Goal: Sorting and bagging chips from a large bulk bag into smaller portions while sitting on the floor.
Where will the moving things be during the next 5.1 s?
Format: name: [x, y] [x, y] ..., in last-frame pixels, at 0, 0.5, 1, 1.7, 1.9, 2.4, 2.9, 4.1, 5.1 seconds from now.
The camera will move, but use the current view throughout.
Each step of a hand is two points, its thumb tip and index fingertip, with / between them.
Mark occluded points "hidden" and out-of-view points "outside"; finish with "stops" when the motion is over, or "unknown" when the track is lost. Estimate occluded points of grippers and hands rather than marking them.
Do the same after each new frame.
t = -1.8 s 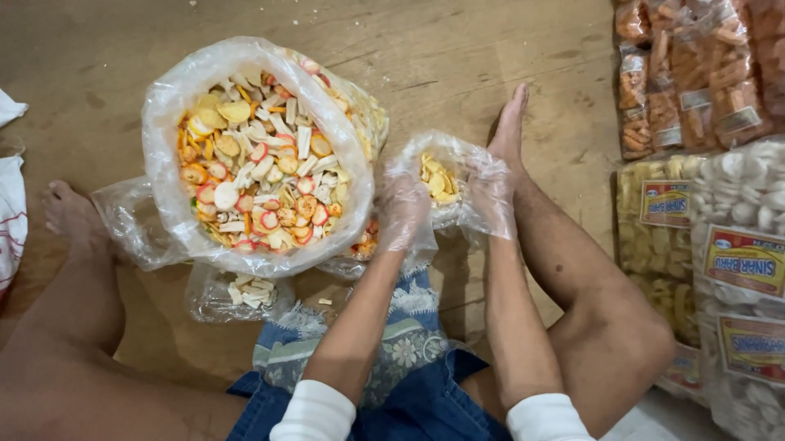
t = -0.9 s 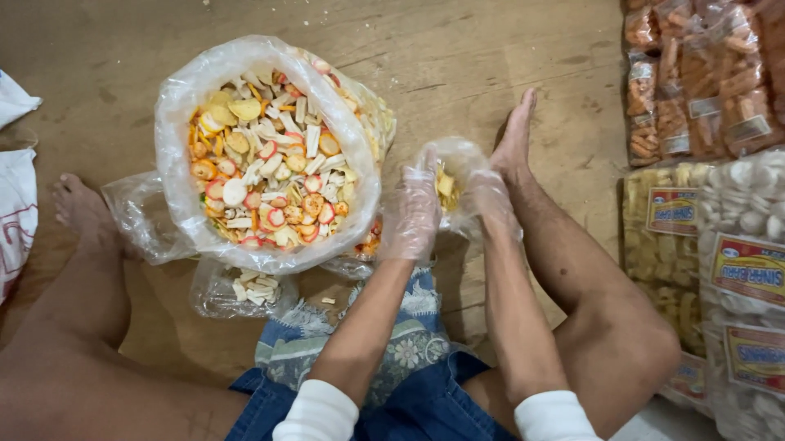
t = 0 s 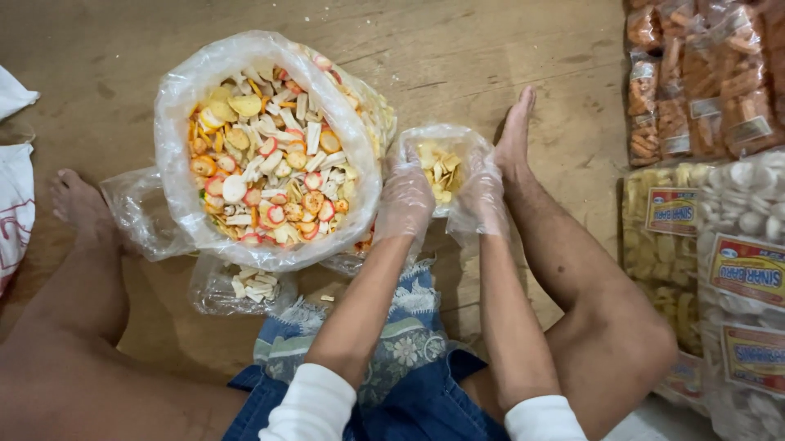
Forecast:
small plastic bag of yellow chips: [440, 169] [397, 210] stops
left hand: [415, 188]/[406, 154] [239, 164]/[201, 64] outside/[38, 106] [402, 317]/[421, 277] [397, 317]/[401, 317] [268, 248]/[263, 246] [269, 208]/[273, 220] [290, 201]/[293, 202] [329, 222]/[329, 213]
right hand: [513, 119]/[519, 124] [448, 137]/[482, 101] [262, 297]/[246, 290] [550, 114]/[426, 39] [583, 103]/[445, 21] [381, 190]/[361, 155] [335, 227]/[343, 193] [387, 251]/[385, 244] [381, 255]/[404, 256]

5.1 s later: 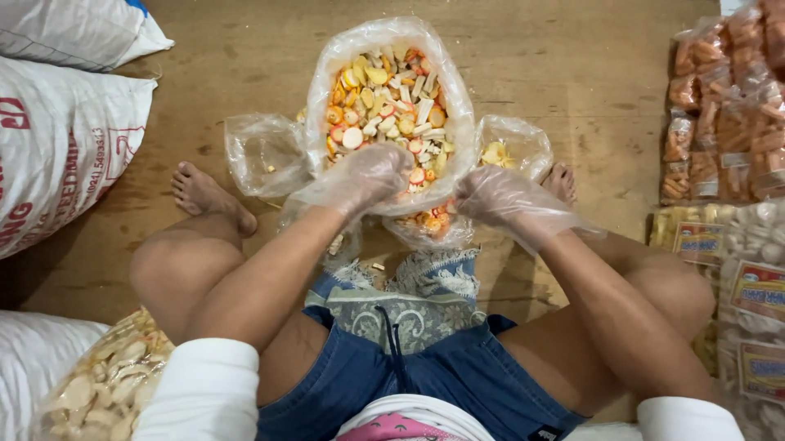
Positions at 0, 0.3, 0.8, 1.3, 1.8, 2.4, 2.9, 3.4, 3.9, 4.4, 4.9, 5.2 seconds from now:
left hand: [402, 185]/[400, 180] [418, 182]/[409, 179] [414, 169]/[413, 169] [436, 154]/[426, 155] [400, 174]/[393, 175] [402, 160]/[398, 164] [422, 148]/[405, 154] [412, 154]/[416, 140] [387, 177]/[389, 180] [395, 162]/[393, 170] [420, 168]/[414, 172] [401, 159]/[400, 164]
right hand: [457, 209]/[472, 218] [461, 203]/[470, 215] [458, 176]/[452, 173] [445, 163]/[464, 168] [457, 207]/[471, 207] [444, 175]/[451, 195] [432, 158]/[444, 170] [423, 152]/[433, 160] [445, 176]/[460, 182] [441, 211]/[464, 210] [434, 180]/[436, 175] [448, 195]/[455, 193]

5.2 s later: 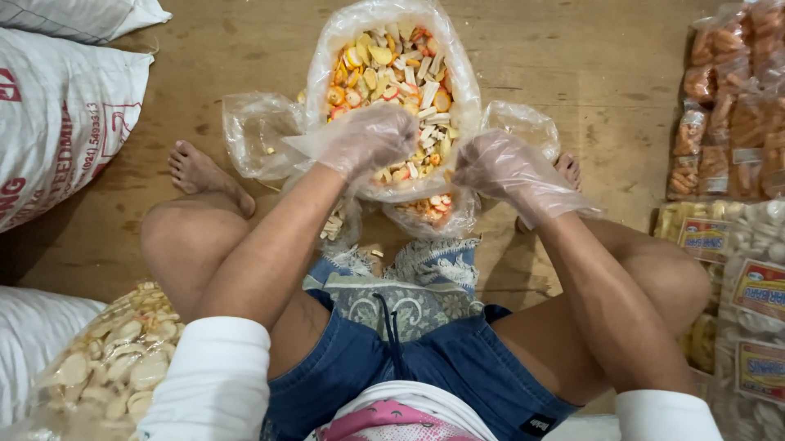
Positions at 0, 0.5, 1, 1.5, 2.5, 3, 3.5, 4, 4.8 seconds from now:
left hand: [407, 143]/[406, 149] [398, 167]/[397, 173] [399, 153]/[400, 160] [415, 137]/[413, 145] [381, 141]/[384, 153] [437, 158]/[440, 156] [432, 247]/[430, 245] [414, 222]/[408, 210] [420, 206]/[399, 192]
right hand: [455, 179]/[462, 178] [458, 202]/[475, 193] [446, 179]/[470, 174] [454, 171]/[463, 174] [465, 189]/[474, 190] [444, 170]/[457, 176] [459, 207]/[462, 201] [439, 216]/[454, 206] [512, 196]/[564, 170]

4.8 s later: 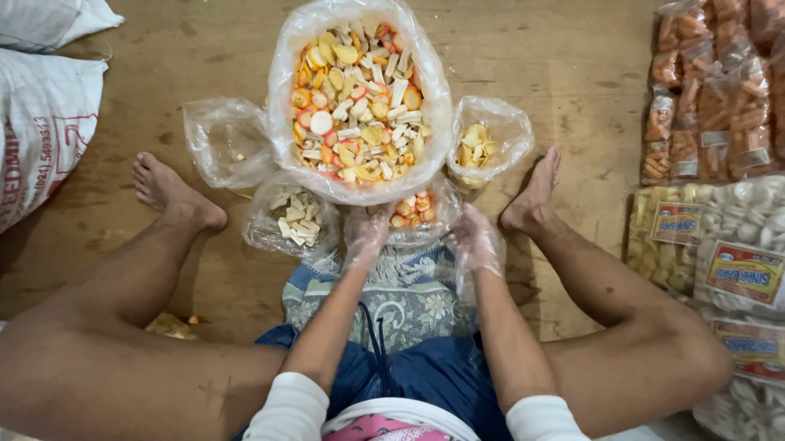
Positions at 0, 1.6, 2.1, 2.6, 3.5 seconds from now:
small plastic bag of red-rimmed round chips: [412, 214] [429, 219] [428, 216] stops
small plastic bag of white stick crackers: [293, 217] [293, 217] [293, 217] [293, 217] [237, 240]
left hand: [400, 207]/[379, 194] [391, 218]/[378, 212] [413, 222]/[413, 202] [395, 221]/[397, 220] [244, 227]/[245, 224]
right hand: [493, 192]/[544, 163] [448, 220]/[460, 202] [448, 196]/[446, 191] [445, 196]/[450, 181] [330, 203]/[323, 195]

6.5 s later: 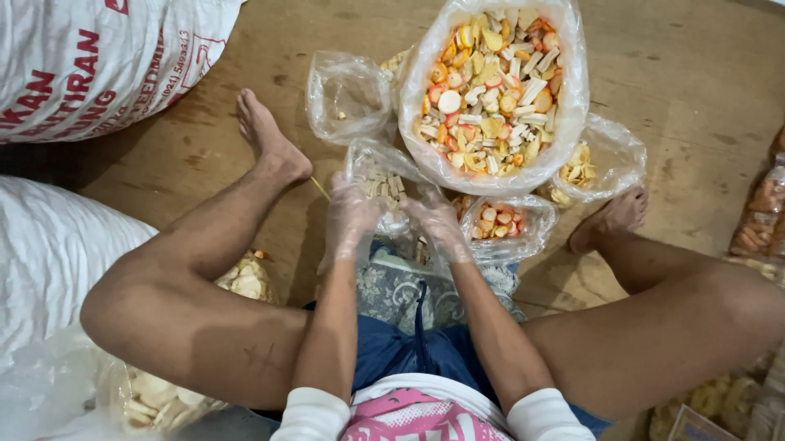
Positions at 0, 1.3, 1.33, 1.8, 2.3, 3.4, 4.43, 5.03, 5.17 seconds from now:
small plastic bag of white stick crackers: [383, 189] [387, 191] [386, 194] [386, 194] [396, 199] stops
left hand: [385, 209]/[371, 184] [363, 199]/[359, 198] [359, 200]/[353, 195] [378, 182]/[322, 178] [311, 76]/[268, 3] [447, 83]/[449, 98] [371, 157]/[371, 164] [425, 131]/[410, 129] [452, 121]/[432, 117]
right hand: [397, 198]/[415, 181] [398, 204]/[409, 200] [405, 212]/[414, 206] [406, 223]/[407, 198] [566, 187]/[543, 112] [536, 117]/[538, 131] [536, 127]/[535, 123] [516, 118]/[519, 121] [487, 128]/[492, 114]

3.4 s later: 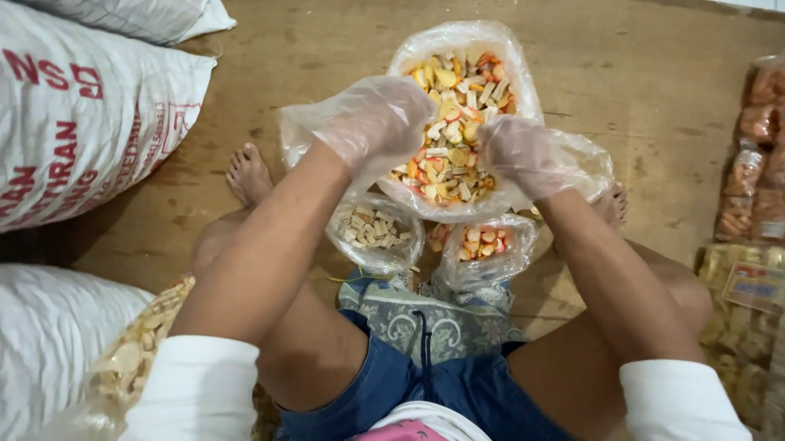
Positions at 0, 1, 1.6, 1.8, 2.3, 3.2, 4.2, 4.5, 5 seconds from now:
left hand: [396, 124]/[401, 136] [339, 198]/[341, 204] [387, 167]/[375, 165] [410, 154]/[392, 152] [424, 135]/[413, 145] [375, 156]/[370, 159] [393, 131]/[389, 147] [393, 143]/[385, 151] [369, 177]/[358, 184]
right hand: [492, 136]/[497, 148] [500, 142]/[500, 138] [475, 139]/[479, 140] [443, 155]/[448, 141] [435, 144]/[437, 125] [433, 128]/[432, 126] [412, 125]/[414, 131] [414, 132]/[412, 139] [457, 133]/[448, 126]

